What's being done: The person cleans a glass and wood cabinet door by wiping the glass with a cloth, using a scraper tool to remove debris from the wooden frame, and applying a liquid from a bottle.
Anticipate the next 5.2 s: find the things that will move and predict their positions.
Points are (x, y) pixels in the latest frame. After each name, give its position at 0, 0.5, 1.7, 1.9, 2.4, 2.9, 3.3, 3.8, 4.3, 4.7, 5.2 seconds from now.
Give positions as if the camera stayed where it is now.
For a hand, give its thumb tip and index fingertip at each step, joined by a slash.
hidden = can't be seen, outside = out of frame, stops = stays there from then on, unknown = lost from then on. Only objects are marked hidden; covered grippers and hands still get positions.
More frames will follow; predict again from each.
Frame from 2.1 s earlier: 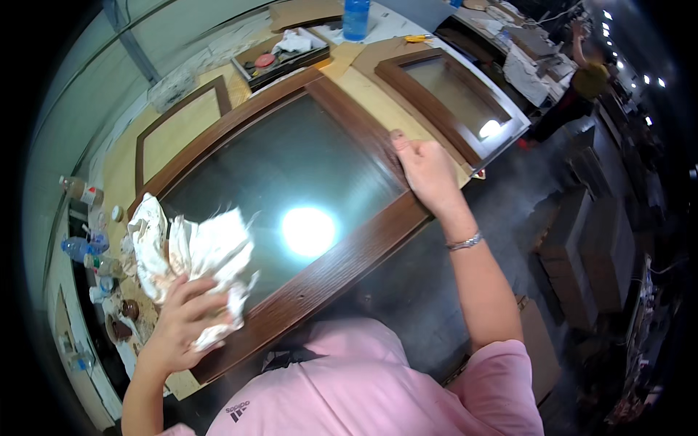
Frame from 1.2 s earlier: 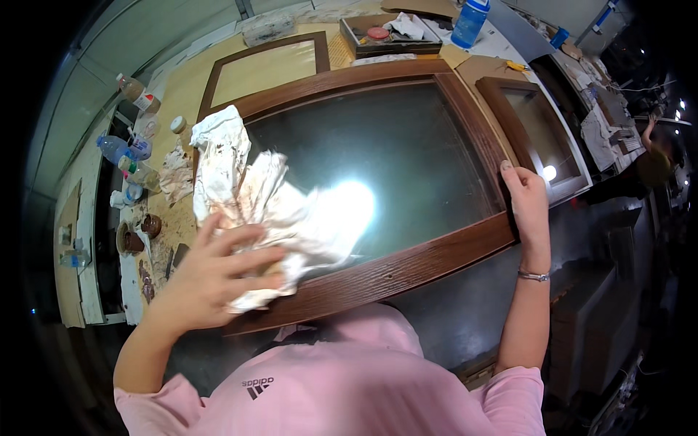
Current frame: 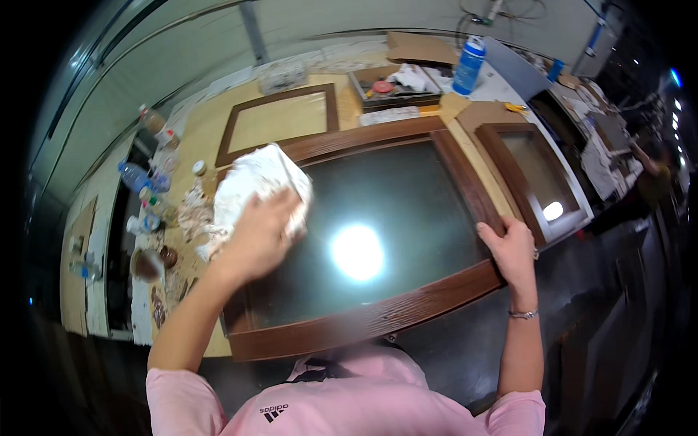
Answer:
stained white wiping cloth: (257, 194) (226, 304) (267, 369) (225, 341) (177, 184) (221, 201) (227, 194) (227, 194) (245, 185) (256, 189) (254, 194)
wood-framed glass cabinet door: (360, 223) (394, 231) (357, 230) (328, 205) (249, 87) (268, 122) (271, 124) (272, 128) (276, 127) stops
white-capped bottle of yellowish liquid: (206, 179) (206, 179) (206, 179) (206, 179) (206, 179) (206, 179) (206, 179) (206, 179) (250, 194) (283, 205) (282, 197)
left hand: (299, 233)/(297, 200) (196, 280)/(204, 283) (253, 363)/(239, 344) (209, 328)/(203, 297) (162, 159)/(164, 155) (204, 169)/(205, 167) (203, 165)/(208, 166) (219, 160)/(228, 161) (238, 156)/(240, 158) (249, 158)/(251, 160) (250, 155)/(249, 155)
right hand: (480, 226)/(495, 231) (487, 216)/(507, 228) (498, 220)/(496, 223) (493, 198)/(497, 205) (344, 62)/(359, 70) (326, 102)/(345, 103) (327, 118)/(345, 121) (331, 124)/(352, 127) (329, 130)/(346, 133) (324, 132)/(335, 136) (299, 174)/(308, 170)

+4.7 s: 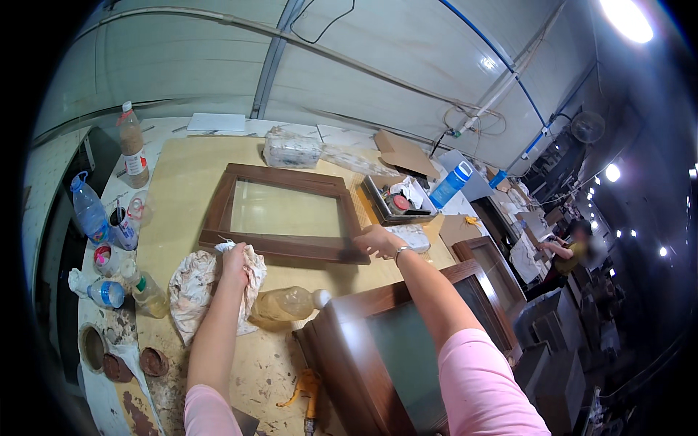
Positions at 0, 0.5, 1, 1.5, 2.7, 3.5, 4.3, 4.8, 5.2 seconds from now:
stained white wiping cloth: (250, 281) (246, 287) (249, 276) (248, 287) (202, 318) (451, 328) (420, 303) (494, 346) (444, 345)
white-capped bottle of yellowish liquid: (286, 306) (295, 301) (308, 274) (304, 284) (268, 330) stops
left hand: (244, 242)/(246, 244) (245, 237)/(243, 237) (300, 291)/(288, 266) (293, 294)/(284, 276) (196, 334)/(182, 318) (484, 289)/(436, 269) (432, 313)/(446, 303) (527, 349)/(529, 336) outside
right hand: (354, 241)/(358, 245) (333, 284)/(331, 277) (330, 283)/(324, 270) (434, 266)/(432, 258) (499, 324)/(499, 318) (493, 344)/(500, 319) (493, 343)/(497, 323) (509, 348)/(518, 317) (487, 367)/(487, 346)

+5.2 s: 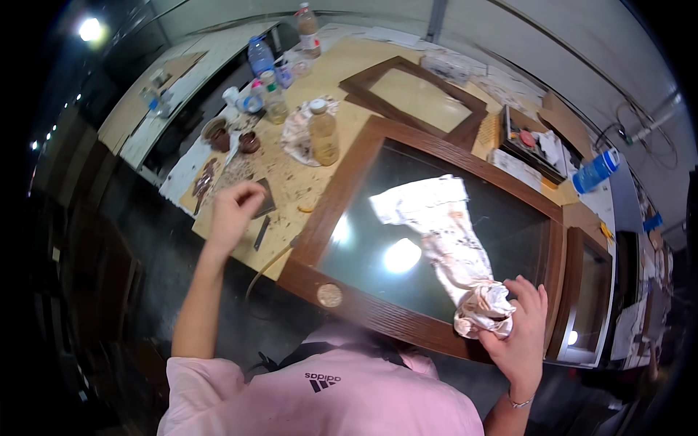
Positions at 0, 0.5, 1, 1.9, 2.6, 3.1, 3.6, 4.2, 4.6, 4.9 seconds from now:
stained white wiping cloth: (453, 245) (427, 214) (499, 294) (511, 306) (508, 311) (507, 314) (505, 315) (533, 192) (523, 186) (523, 185)
thin metal scraper blade: (262, 232) (264, 229) (257, 236) (244, 209) (388, 153) (385, 152) (389, 155) (380, 145) stops
left hand: (259, 198)/(263, 196) (260, 239)/(259, 237) (248, 246)/(248, 241) (243, 221)/(243, 217) (376, 164)/(377, 156) (371, 162)/(372, 153) (375, 165)/(375, 156) (371, 151)/(371, 148) (368, 155)/(368, 153) (370, 154)/(369, 154)
right hand: (480, 329)/(499, 299) (433, 286)/(441, 252) (498, 322)/(504, 311) (499, 334)/(518, 321) (494, 336)/(511, 325) (494, 337)/(510, 328) (492, 341)/(510, 331) (534, 187)/(532, 181) (516, 186)/(525, 189) (517, 186)/(525, 189)

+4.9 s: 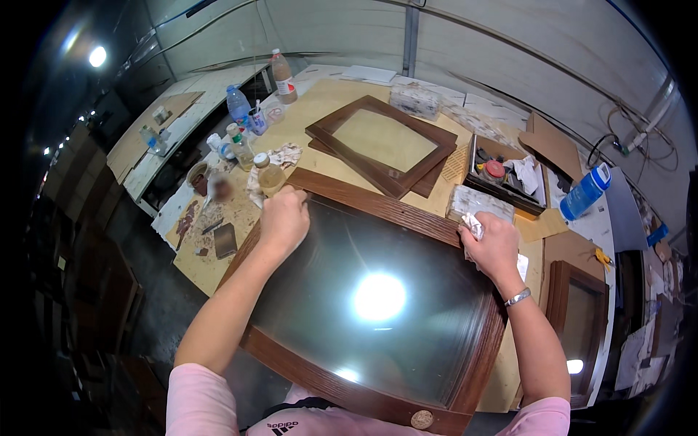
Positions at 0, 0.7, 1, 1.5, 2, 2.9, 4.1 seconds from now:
stained white wiping cloth: (472, 227) (470, 227) (470, 228) (468, 226) (466, 225) (466, 227) (458, 215)
thin metal scraper blade: (308, 197) (309, 200) (306, 201) (396, 231) (391, 227) (394, 227) (388, 230)
left hand: (301, 204)/(302, 204) (301, 205)/(301, 204) (301, 205)/(300, 205) (370, 233)/(385, 226) (369, 224)/(383, 222) (379, 225)/(386, 219) (380, 231)/(381, 227)

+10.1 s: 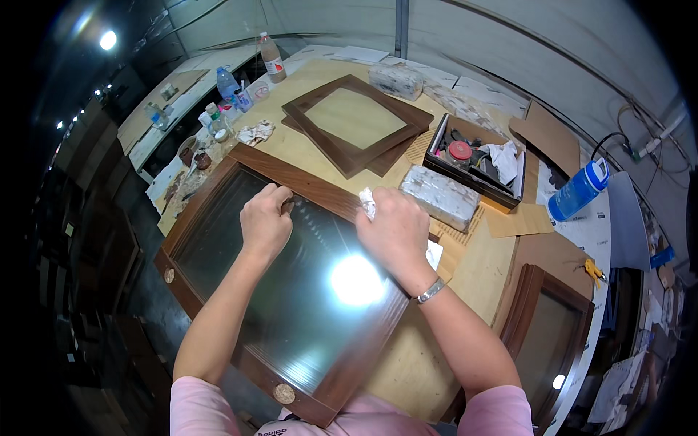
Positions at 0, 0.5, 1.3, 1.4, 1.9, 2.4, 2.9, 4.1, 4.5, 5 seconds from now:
stained white wiping cloth: (368, 203) (367, 203) (372, 205) (370, 204) (372, 204) (369, 205) (370, 206) (370, 205) (327, 194) (423, 217)
thin metal scraper blade: (291, 202) (289, 200) (296, 201) (293, 200) (301, 202) (290, 200) (307, 206) (266, 219) (225, 249) (278, 227)
left hand: (288, 206)/(289, 201) (285, 204)/(287, 200) (291, 205)/(290, 201) (289, 204)/(287, 201) (294, 206)/(295, 201) (285, 203)/(285, 201) (301, 210)/(301, 208) (262, 226)/(262, 226) (226, 253)/(224, 251) (272, 230)/(273, 224)
right hand: (362, 211)/(375, 205) (362, 210)/(376, 206) (366, 214)/(380, 209) (364, 213)/(379, 208) (366, 213)/(379, 208) (364, 212)/(378, 208) (364, 213)/(378, 207) (367, 213)/(378, 207) (322, 224)/(314, 215) (415, 204)/(420, 200)

